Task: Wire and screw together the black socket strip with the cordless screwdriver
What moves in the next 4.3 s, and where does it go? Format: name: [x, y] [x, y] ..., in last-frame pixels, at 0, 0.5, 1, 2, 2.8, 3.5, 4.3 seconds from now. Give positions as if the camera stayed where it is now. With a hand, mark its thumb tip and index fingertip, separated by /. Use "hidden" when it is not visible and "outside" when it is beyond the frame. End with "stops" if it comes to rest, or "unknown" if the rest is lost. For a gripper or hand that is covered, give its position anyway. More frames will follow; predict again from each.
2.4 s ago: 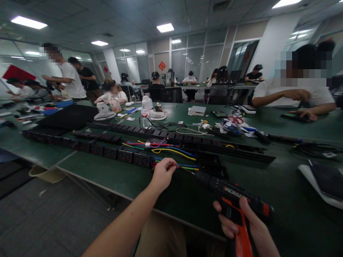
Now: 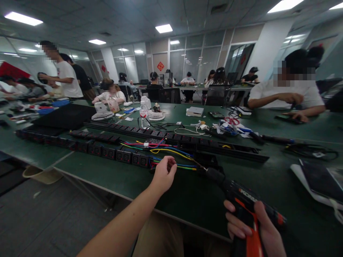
black and orange cordless screwdriver: [247, 203] [265, 202] [287, 201] [254, 165] [244, 166] [243, 167] [244, 169]
left hand: [176, 165]/[176, 161] [197, 172]/[194, 165] [192, 170]/[195, 169] [192, 171]/[194, 173] [192, 172]/[194, 174] [194, 175]/[196, 175] [196, 176]/[195, 177]

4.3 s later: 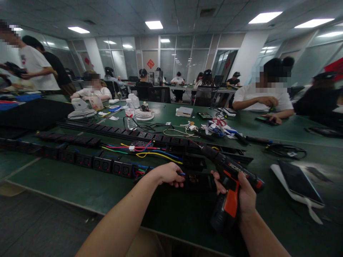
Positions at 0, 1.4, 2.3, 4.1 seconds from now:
right hand: [239, 171]/[218, 167] [233, 169]/[221, 163] stops

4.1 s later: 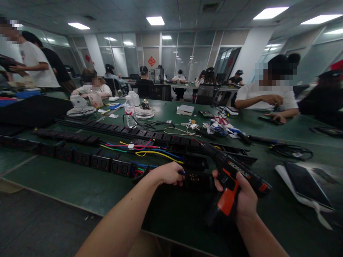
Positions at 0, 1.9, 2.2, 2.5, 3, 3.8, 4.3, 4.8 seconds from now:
black and orange cordless screwdriver: [235, 176] hidden hidden hidden [234, 239] outside stops

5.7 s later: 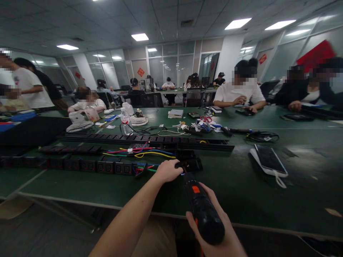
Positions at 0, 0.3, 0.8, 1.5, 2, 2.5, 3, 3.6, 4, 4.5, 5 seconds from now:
black and orange cordless screwdriver: [202, 207] [198, 207] [195, 203] [193, 206] [192, 202] [194, 204] [194, 205] [193, 204] stops
right hand: [193, 209]/[198, 183] [192, 216]/[196, 183] [193, 217]/[193, 182] [202, 222]/[190, 187] [200, 216]/[189, 185] [195, 216]/[190, 185] [194, 216]/[190, 185] [196, 217]/[189, 185] [194, 216]/[189, 185] [194, 218]/[189, 186] [198, 222]/[190, 183]

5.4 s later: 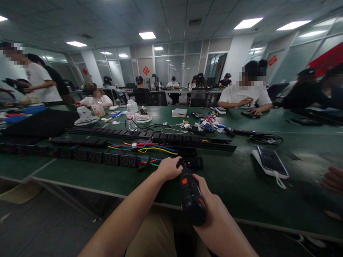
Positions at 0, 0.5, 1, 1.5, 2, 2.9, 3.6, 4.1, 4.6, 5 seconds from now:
black and orange cordless screwdriver: [191, 196] [191, 197] [192, 198] [191, 198] [192, 198] [192, 199] [196, 198] [207, 195] stops
right hand: [194, 207]/[190, 176] [195, 209]/[190, 177] [192, 209]/[191, 178] [190, 207]/[191, 177] [190, 206]/[190, 177] [190, 207]/[190, 178] [190, 207]/[194, 178] [192, 197]/[199, 177] stops

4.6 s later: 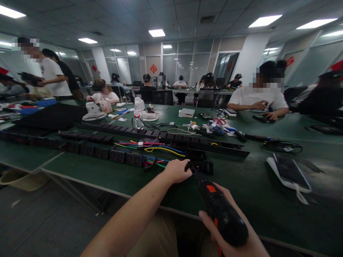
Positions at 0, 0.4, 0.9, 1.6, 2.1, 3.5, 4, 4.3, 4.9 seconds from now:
black and orange cordless screwdriver: [220, 208] [220, 206] [210, 209] stops
right hand: [204, 207]/[212, 185] [205, 205]/[212, 184] [201, 215]/[206, 186] [202, 214]/[205, 186] [201, 214]/[206, 185] [202, 211]/[207, 185] stops

